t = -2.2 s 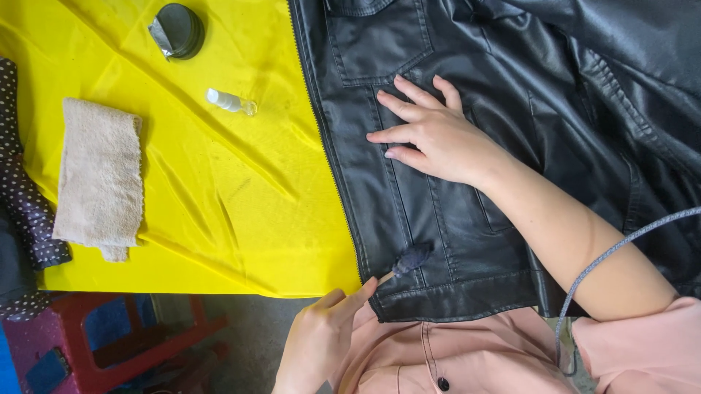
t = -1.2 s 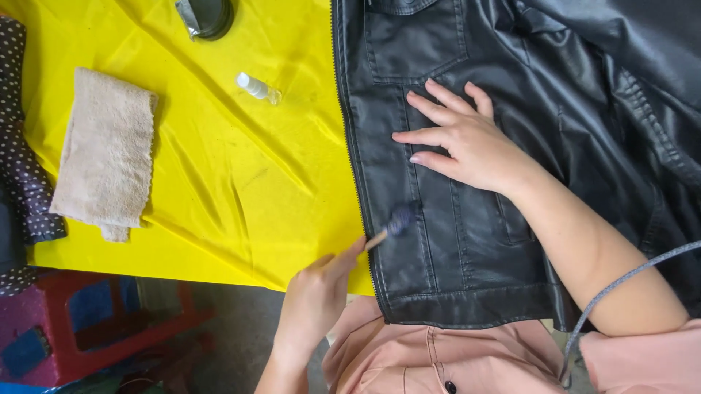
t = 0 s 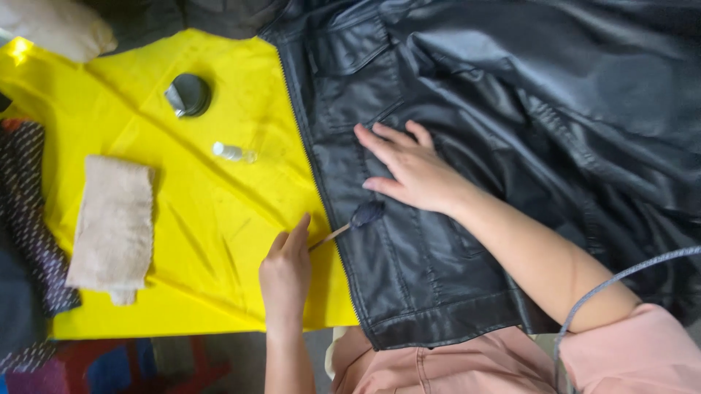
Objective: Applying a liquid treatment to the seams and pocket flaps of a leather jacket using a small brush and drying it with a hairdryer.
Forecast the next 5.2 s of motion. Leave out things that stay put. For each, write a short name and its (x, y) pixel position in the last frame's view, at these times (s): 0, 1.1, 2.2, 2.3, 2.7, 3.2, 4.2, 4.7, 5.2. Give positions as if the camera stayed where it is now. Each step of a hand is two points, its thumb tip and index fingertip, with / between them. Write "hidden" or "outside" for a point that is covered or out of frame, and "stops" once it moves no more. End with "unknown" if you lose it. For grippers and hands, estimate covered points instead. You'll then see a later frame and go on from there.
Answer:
wooden-handled brush with dark tip: (348, 227) (349, 258) (364, 82) (372, 92) (356, 89) (363, 164) (362, 210) (324, 199) (343, 251)
left hand: (303, 237)/(305, 218) (308, 282)/(319, 261) (351, 107)/(352, 104) (367, 114)/(364, 120) (335, 133)/(338, 115) (328, 196)/(339, 180) (332, 249)/(341, 231) (305, 243)/(311, 223) (301, 279)/(318, 270)
right hand: (366, 185)/(357, 131) (366, 183)/(345, 130) (406, 128)/(406, 84) (408, 128)/(409, 85) (411, 126)/(409, 85) (412, 127)/(405, 86) (412, 128)/(406, 87) (409, 128)/(401, 95) (403, 130)/(395, 99)

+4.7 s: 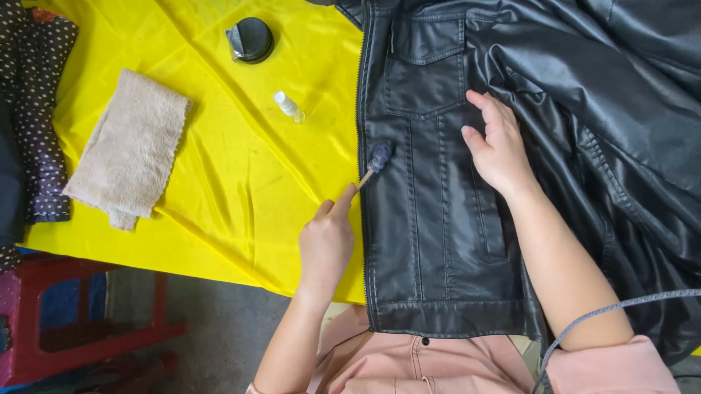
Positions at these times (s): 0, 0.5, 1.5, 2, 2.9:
wooden-handled brush with dark tip: (370, 172) (378, 225) (429, 226) (424, 221) (368, 172)
left hand: (339, 210)/(351, 192) (330, 243)/(349, 237) (380, 255)/(399, 234) (380, 254)/(402, 233) (366, 209)/(359, 184)
right hand: (467, 127)/(469, 95) (462, 128)/(463, 97) (462, 131)/(462, 98) (462, 130)/(461, 99) (486, 171)/(479, 142)

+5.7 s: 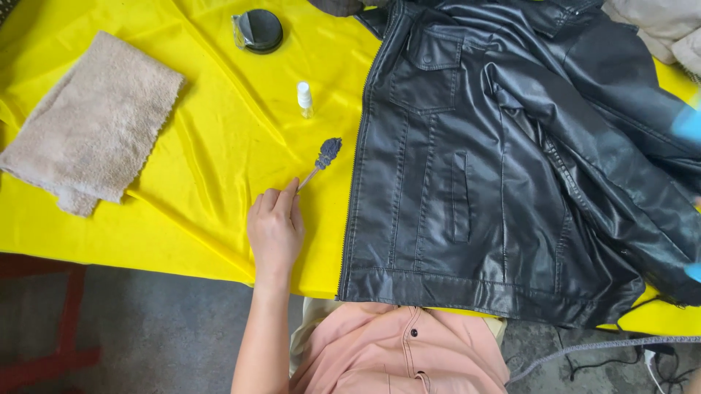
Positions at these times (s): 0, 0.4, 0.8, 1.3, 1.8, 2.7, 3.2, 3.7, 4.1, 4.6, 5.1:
blue hairdryer: hidden (516, 109) (489, 98) (467, 147) (464, 155) (483, 112) (460, 136) (456, 170) (463, 156) (480, 119) (459, 163)

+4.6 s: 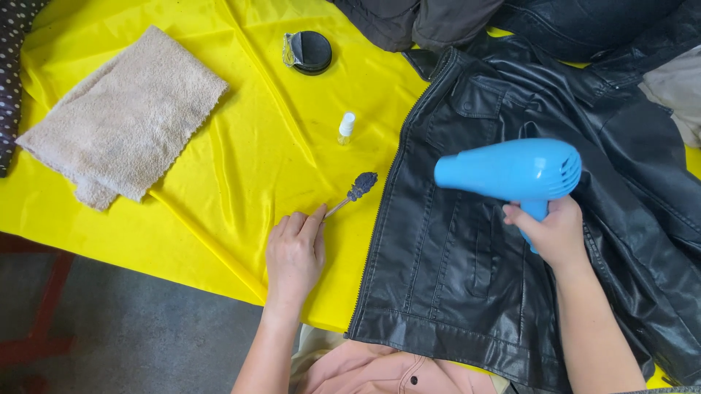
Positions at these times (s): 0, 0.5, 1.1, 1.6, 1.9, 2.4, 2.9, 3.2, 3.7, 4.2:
blue hairdryer: (517, 175) (488, 213) (491, 238) (499, 195) (490, 198) (522, 165) (520, 169) (521, 172) (519, 177) (537, 173)
right hand: (507, 210)/(511, 212) (498, 242)/(506, 237) (504, 265)/(506, 247) (497, 233)/(504, 228) (494, 229)/(498, 230) (512, 199)/(516, 189) (510, 205)/(512, 194) (514, 207)/(513, 207) (512, 211)/(514, 199) (524, 211)/(529, 192)

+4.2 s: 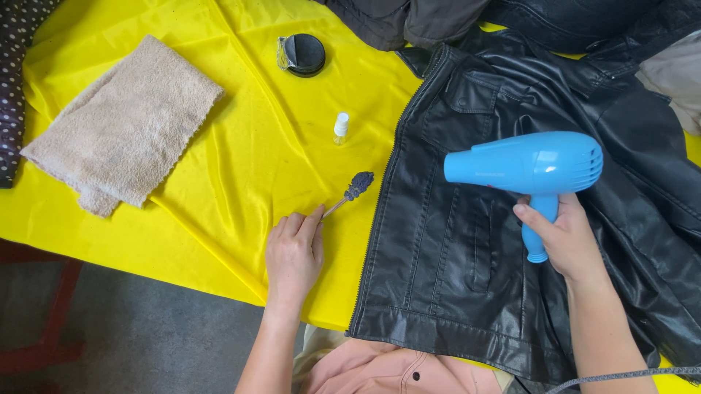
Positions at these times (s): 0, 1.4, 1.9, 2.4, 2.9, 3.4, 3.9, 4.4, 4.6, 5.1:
wooden-handled brush with dark tip: (347, 198) (393, 218) (490, 194) (491, 194) (503, 166) (510, 202) (482, 270) (483, 266) (465, 241) (466, 238)
left hand: (317, 223)/(321, 208) (353, 228)/(374, 218) (457, 199)/(477, 195) (459, 202)/(476, 196) (484, 177)/(490, 168) (482, 207)/(493, 203) (437, 261)/(459, 260) (441, 267)/(462, 256) (426, 251)/(443, 236) (429, 246)/(449, 232)

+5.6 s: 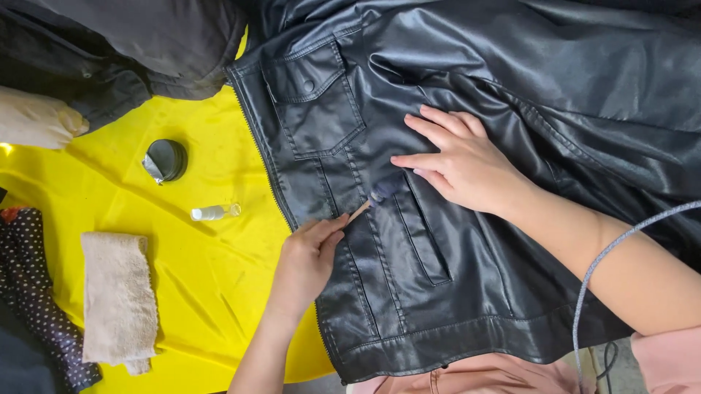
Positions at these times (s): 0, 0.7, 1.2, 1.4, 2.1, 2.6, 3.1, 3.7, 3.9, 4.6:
wooden-handled brush with dark tip: (369, 202) (404, 273) (405, 265) (418, 294) (372, 220) (363, 195) (407, 258) (404, 267) (396, 242) (383, 203)
left hand: (337, 229)/(349, 220) (349, 295)/(371, 279) (357, 293)/(371, 272) (375, 305)/(383, 295) (340, 254)/(349, 236) (338, 234)/(342, 210) (354, 297)/(380, 267) (352, 286)/(373, 273) (338, 280)/(367, 247) (340, 235)/(355, 220)

